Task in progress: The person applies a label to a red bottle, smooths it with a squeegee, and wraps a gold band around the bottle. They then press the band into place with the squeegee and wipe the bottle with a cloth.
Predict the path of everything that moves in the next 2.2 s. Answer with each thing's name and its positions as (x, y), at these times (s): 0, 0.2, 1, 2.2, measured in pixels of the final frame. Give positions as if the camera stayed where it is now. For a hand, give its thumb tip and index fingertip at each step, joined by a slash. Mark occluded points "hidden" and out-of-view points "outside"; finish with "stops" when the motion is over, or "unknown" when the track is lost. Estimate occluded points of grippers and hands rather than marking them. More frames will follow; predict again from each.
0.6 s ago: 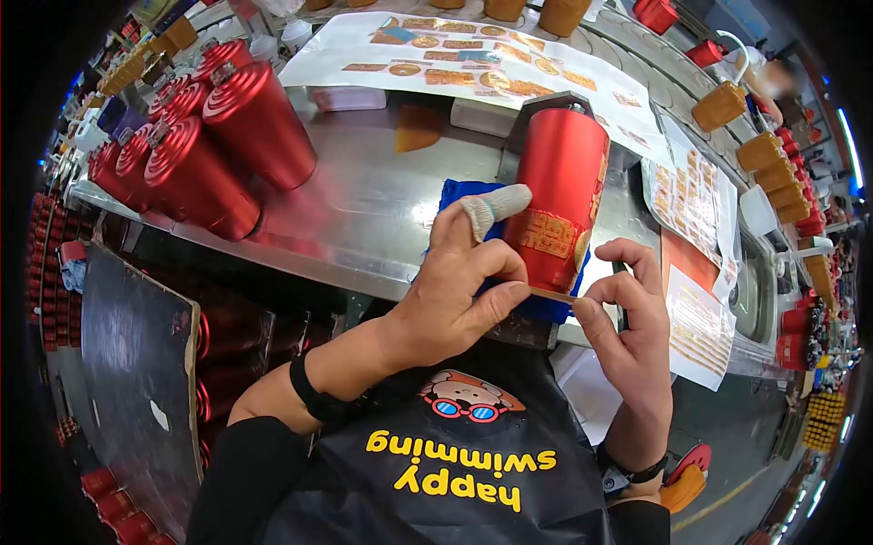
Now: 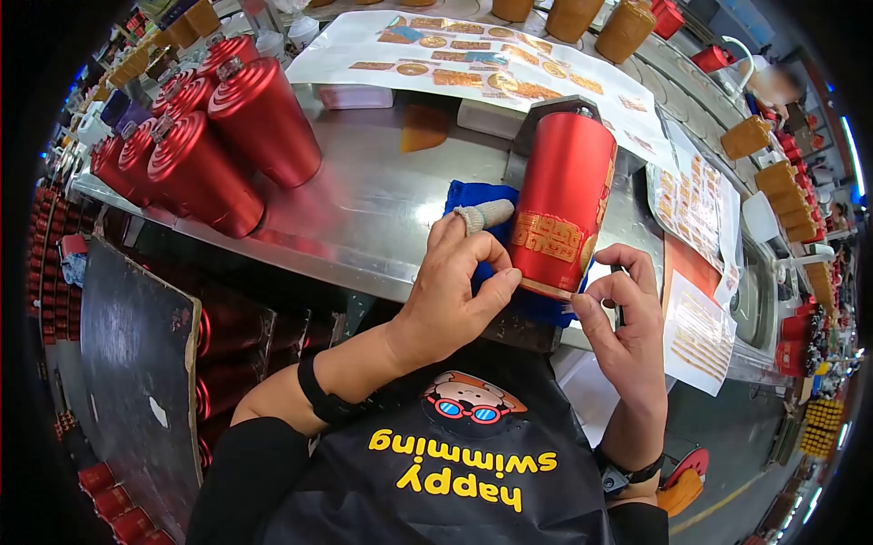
thin gold band: (547, 289) (549, 290) (550, 290) (574, 299)
left hand: (513, 280)/(499, 270) (514, 281)/(499, 270) (493, 273)/(491, 260) (538, 319)/(554, 316)
right hand: (578, 303)/(588, 304) (579, 305)/(590, 307) (582, 304)/(595, 305) (595, 315)/(607, 313)

